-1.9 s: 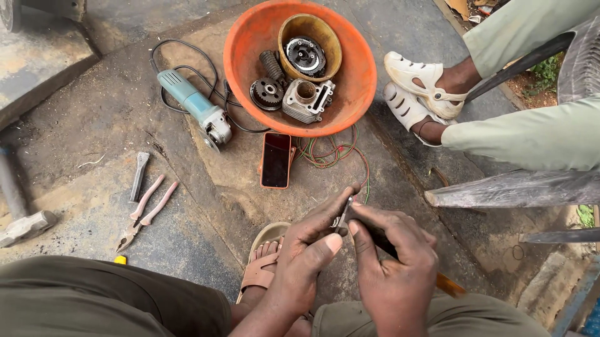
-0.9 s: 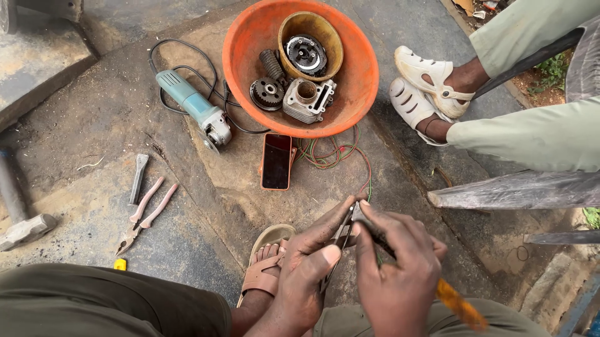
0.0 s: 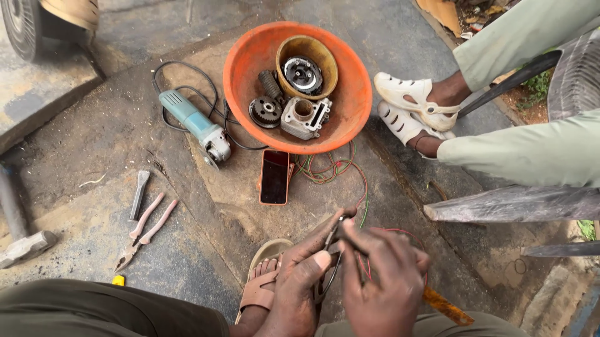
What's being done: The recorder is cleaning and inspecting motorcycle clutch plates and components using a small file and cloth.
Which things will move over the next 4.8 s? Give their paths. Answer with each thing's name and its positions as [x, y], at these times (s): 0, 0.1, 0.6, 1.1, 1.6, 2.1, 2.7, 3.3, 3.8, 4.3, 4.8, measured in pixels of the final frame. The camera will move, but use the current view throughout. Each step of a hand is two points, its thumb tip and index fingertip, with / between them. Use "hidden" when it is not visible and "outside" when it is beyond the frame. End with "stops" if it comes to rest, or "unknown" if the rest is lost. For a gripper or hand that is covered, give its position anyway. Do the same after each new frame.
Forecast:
dark toothed clutch plate ring: [332, 256] [330, 257] [329, 256] [330, 254] [327, 257] [330, 265] [315, 244] [329, 261] [337, 261] [307, 235] [297, 229]
orange and black hacksaw blade: [408, 284] [404, 279] [395, 272] [401, 278] [413, 284] [404, 282] [411, 298] [414, 286] [427, 286] [431, 288] [426, 292]
left hand: [323, 260]/[344, 214] [318, 258]/[346, 215] [314, 249]/[344, 214] [313, 243]/[338, 211] [306, 243]/[340, 218] [308, 245]/[341, 219] [285, 239]/[314, 195] [301, 240]/[341, 219] [309, 231]/[356, 218] [257, 204]/[313, 178] [243, 199]/[309, 170]
right hand: [343, 244]/[352, 224] [340, 245]/[349, 225] [341, 243]/[349, 220] [346, 242]/[354, 215] [347, 241]/[356, 217] [343, 248]/[350, 221] [345, 254]/[347, 227] [350, 240]/[358, 216] [346, 250]/[350, 226] [349, 274]/[346, 243] [384, 269]/[378, 239]

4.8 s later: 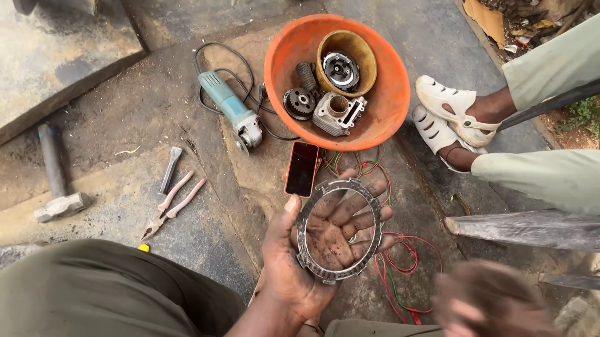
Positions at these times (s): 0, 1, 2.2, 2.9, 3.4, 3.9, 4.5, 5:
dark toothed clutch plate ring: [338, 229] [367, 259] [386, 271] [383, 268] [380, 269] [386, 282] [374, 275] [388, 282]
orange and black hacksaw blade: [459, 309] [446, 315] [485, 304] [528, 271] [563, 243] [521, 270] [516, 267] [529, 283]
left hand: [290, 194]/[354, 173] [350, 254]/[371, 220] [341, 253]/[396, 220] [330, 245]/[398, 212] [333, 256]/[399, 211] [386, 312]/[403, 239] [386, 307]/[397, 242] [387, 296]/[400, 233]
right hand: [411, 281]/[408, 250] [395, 256]/[410, 228] [511, 266]/[518, 252] outside [511, 287]/[505, 272] [423, 254]/[428, 239] [401, 247]/[407, 241] [434, 247]/[438, 239]

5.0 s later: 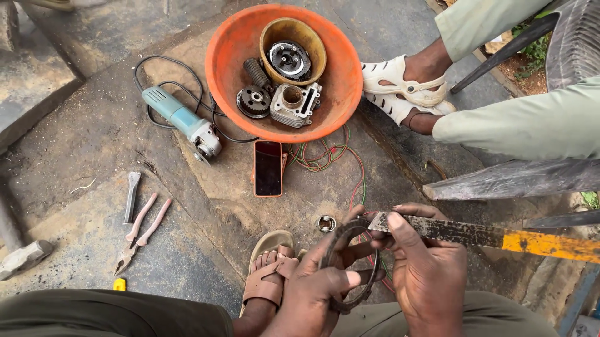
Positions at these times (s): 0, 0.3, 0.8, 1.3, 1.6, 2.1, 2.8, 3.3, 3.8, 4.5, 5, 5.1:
dark toothed clutch plate ring: [352, 265] [339, 254] [346, 260] [335, 267] [335, 266] [333, 269] [338, 270] [336, 274] stops
orange and black hacksaw blade: [487, 238] [489, 234] [468, 260] [440, 285] [416, 293] [423, 291] [430, 286] [404, 294] [400, 292] [407, 287] [405, 288] [393, 299]
left hand: [351, 281]/[360, 212] [299, 231]/[347, 194] [331, 258]/[353, 208] [299, 236]/[347, 205] [298, 238]/[347, 207] [300, 240]/[349, 211] [302, 244]/[350, 213] [303, 238]/[352, 211] [302, 240]/[351, 209] [303, 240]/[349, 211] [300, 243]/[347, 212] [298, 244]/[347, 213]
right hand: [394, 220]/[398, 210] [398, 225]/[400, 211] [379, 231]/[384, 224] [365, 241]/[374, 239] [361, 244]/[371, 238] [365, 244]/[376, 239] [364, 245]/[377, 245] [357, 257]/[361, 241] [357, 258]/[362, 241] [364, 257]/[368, 238] [360, 258]/[363, 238] [356, 258]/[358, 240]

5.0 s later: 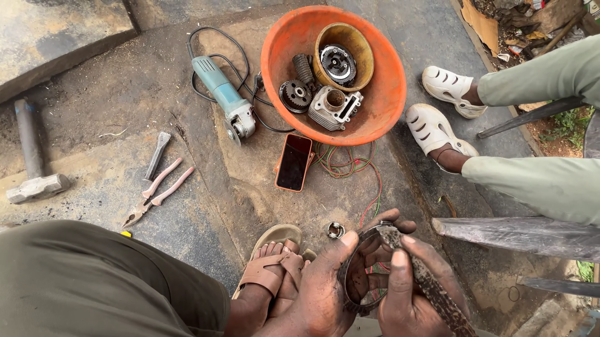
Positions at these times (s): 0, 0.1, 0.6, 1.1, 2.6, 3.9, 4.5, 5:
dark toothed clutch plate ring: [369, 268] [369, 268] [365, 265] [364, 267] [372, 265] [376, 263] stops
orange and black hacksaw blade: [439, 298] [426, 305] [433, 301] [438, 302] [447, 324] [440, 316] [437, 319] [418, 317]
right hand: [397, 260]/[405, 242] [395, 259]/[401, 243] [390, 256]/[395, 245] [389, 257]/[394, 242] [402, 268]/[413, 256] [400, 262]/[409, 252] [399, 268]/[405, 256] [396, 269]/[403, 255]

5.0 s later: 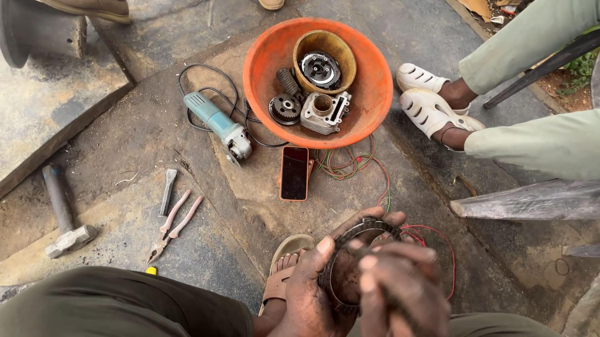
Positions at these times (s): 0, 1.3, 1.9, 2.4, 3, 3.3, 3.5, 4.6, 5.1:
orange and black hacksaw blade: [403, 311] [412, 302] [407, 313] [407, 310] [419, 312] [410, 314] [414, 311] [429, 301] [433, 300]
right hand: [377, 265]/[381, 250] [357, 270]/[362, 254] [370, 269]/[374, 255] [371, 261]/[378, 245] [378, 266]/[386, 250] [377, 262]/[384, 247] [379, 263]/[385, 246] [388, 260]/[390, 243] [386, 261]/[389, 243]

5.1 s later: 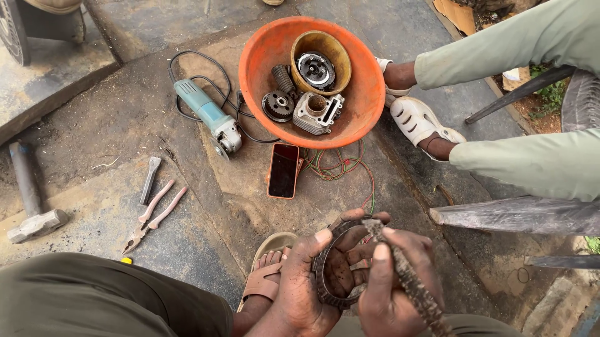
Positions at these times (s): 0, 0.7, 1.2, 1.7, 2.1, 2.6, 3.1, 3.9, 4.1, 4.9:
orange and black hacksaw blade: [418, 293] [414, 295] [397, 303] [383, 307] [383, 311] [381, 299] [382, 301] [382, 299] [385, 300] [388, 295]
left hand: [322, 233]/[361, 214] [321, 232]/[360, 214] [319, 226]/[361, 215] [318, 225]/[358, 213] [317, 226]/[361, 213] [320, 223]/[363, 212] stops
right hand: [375, 255]/[379, 238] [368, 254]/[370, 239] [348, 265]/[364, 244] [340, 265]/[355, 256] [337, 267]/[346, 259] [343, 267]/[349, 248] [348, 268]/[350, 250] [349, 263]/[351, 243] [348, 263]/[350, 242] [351, 259]/[352, 240]

